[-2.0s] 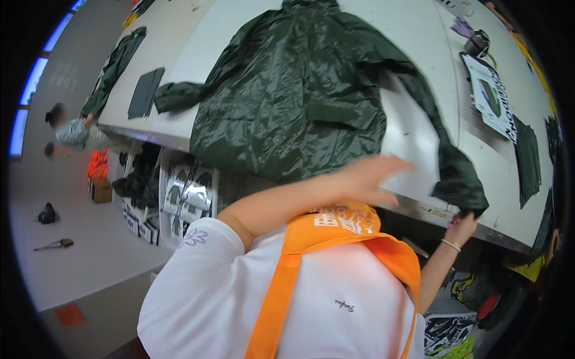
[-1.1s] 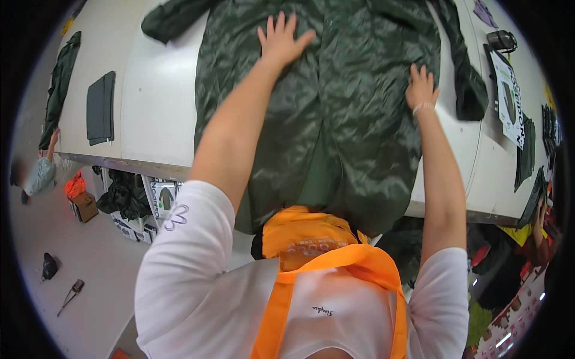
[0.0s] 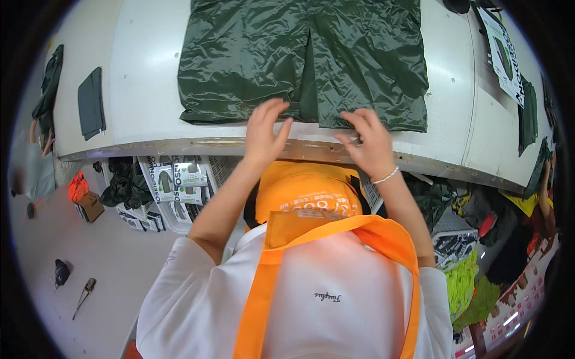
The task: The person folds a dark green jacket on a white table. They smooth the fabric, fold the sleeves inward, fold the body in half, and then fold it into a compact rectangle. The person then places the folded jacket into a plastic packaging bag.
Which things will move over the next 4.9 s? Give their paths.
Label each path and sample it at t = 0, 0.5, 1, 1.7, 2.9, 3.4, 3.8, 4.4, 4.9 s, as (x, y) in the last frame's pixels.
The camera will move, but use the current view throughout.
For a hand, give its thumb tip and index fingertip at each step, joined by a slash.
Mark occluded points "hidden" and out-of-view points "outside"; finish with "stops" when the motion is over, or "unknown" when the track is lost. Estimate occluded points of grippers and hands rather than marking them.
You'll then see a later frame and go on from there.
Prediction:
dark green jacket: (305, 40) (302, 25) (290, 21) (284, 21) (318, 21) (320, 10) (318, 10) (295, 40) (322, 105)
left hand: (288, 121)/(286, 107) (288, 109)/(287, 102) (281, 98)/(277, 93) (270, 78)/(269, 75) (286, 86)/(285, 82) (312, 118)/(307, 105) (342, 95)/(338, 61) (356, 59)/(349, 59) (381, 57)/(391, 64)
right hand: (342, 134)/(348, 117) (335, 119)/(339, 115) (305, 100)/(312, 97) (299, 90)/(310, 77) (335, 70)/(353, 55) (372, 164)/(371, 158) (475, 153)/(481, 149) (452, 77)/(449, 63) (388, 78)/(381, 66)

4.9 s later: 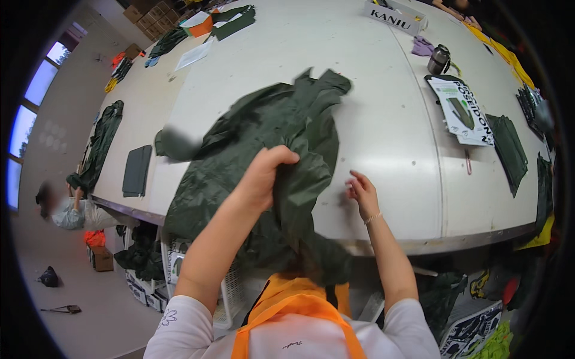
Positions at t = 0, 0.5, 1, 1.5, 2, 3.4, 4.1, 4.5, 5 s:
dark green jacket: (265, 184) (165, 269) (296, 357) (226, 169) (228, 169) (243, 152) (227, 149) (228, 164) (229, 168)
left hand: (292, 157)/(302, 160) (68, 309)/(65, 299) (157, 326)/(198, 331) (175, 265)/(192, 264) (174, 187)/(153, 185) (188, 95)/(191, 101) (194, 159)/(183, 145) (186, 205)/(172, 198) (167, 198)/(165, 199)
right hand: (354, 180)/(350, 172) (354, 215)/(364, 196) unknown

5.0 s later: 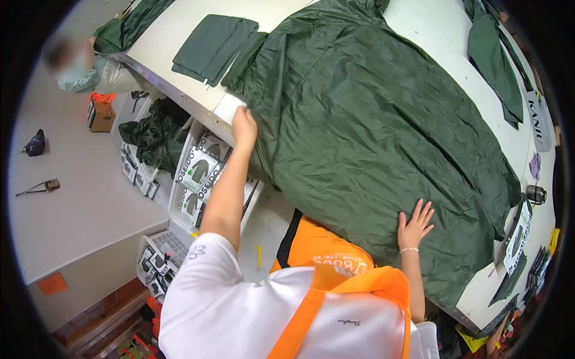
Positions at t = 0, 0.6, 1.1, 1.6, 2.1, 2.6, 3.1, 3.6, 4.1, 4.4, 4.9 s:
dark green jacket: (373, 139) (365, 133) (357, 135) (397, 144) (440, 192) (438, 194) (489, 223) (499, 225) (471, 193) (450, 181) (447, 189)
left hand: (248, 110)/(242, 109) (241, 161)/(238, 162) (219, 146)/(207, 134) (270, 83)/(257, 64) (387, 175)/(393, 150) (403, 180)/(408, 157) (509, 213)/(506, 198) (546, 201)/(538, 198) (525, 219)/(522, 200) (511, 199)/(514, 180) (474, 132)/(471, 112)
right hand: (403, 212)/(422, 198) (419, 202)/(434, 190) unknown

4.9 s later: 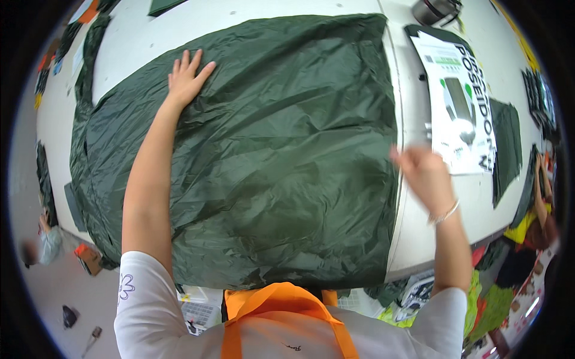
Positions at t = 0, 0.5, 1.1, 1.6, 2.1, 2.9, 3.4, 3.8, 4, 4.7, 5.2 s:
dark green jacket: (252, 153) (254, 173) (224, 187) (173, 212) (154, 204) (134, 205) (136, 193) (127, 193) (169, 166) (119, 207) (141, 193)
left hand: (212, 66)/(198, 49) (212, 58)/(197, 42) (235, 149)/(214, 119) (142, 230)/(122, 226) (117, 249)/(127, 242) (78, 228)/(82, 221) (96, 208)/(94, 209) (99, 218)/(94, 214) (100, 215)/(95, 212) (98, 216)/(95, 212) (120, 213)/(111, 197)
right hand: (392, 150)/(406, 164) (385, 273)/(385, 275) (382, 274)/(392, 270) (289, 296)/(298, 274) (328, 290)/(320, 272) (324, 188)/(328, 168) (260, 210)/(259, 189) (178, 231)/(172, 217) (158, 278)/(171, 275) (158, 242)/(175, 248) (237, 220)/(262, 216)

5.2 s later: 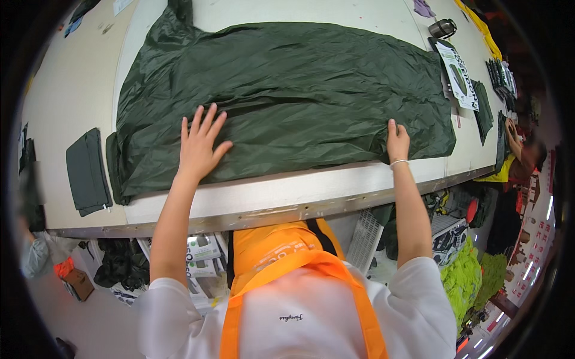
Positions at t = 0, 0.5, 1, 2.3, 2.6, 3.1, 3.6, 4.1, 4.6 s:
dark green jacket: (287, 103) (279, 93) (291, 93) (313, 146) (278, 155) (232, 154) (196, 160) (238, 165) (188, 167)
left hand: (222, 141)/(218, 114) (209, 148)/(198, 116) (160, 58)/(134, 50) (159, 207)/(145, 198) (167, 206)/(148, 192) (180, 205)/(153, 182) (179, 206)/(158, 180) (156, 201)/(159, 187) (131, 177)/(110, 159)
right hand: (393, 119)/(397, 122) (366, 115)/(367, 93) (381, 47)/(368, 31) (435, 150)/(446, 152) (443, 162)/(457, 161) (198, 34)/(194, 20) (237, 2)/outside (378, 164)/(385, 154) (475, 255)/(489, 238)

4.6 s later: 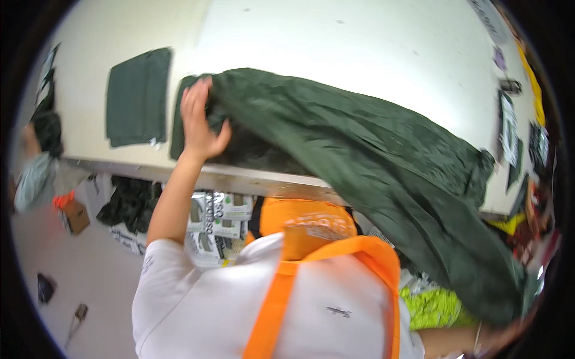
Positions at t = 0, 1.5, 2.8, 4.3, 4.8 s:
dark green jacket: (355, 139) (395, 144) (416, 153) (428, 148) (443, 159)
left hand: (224, 117)/(211, 86) (285, 114)/(267, 89) (414, 173)/(421, 147) unknown
right hand: (501, 273)/(509, 265) (453, 146)/(460, 142) (475, 175)/(483, 165) (454, 181)/(465, 172) (457, 170)/(468, 157)

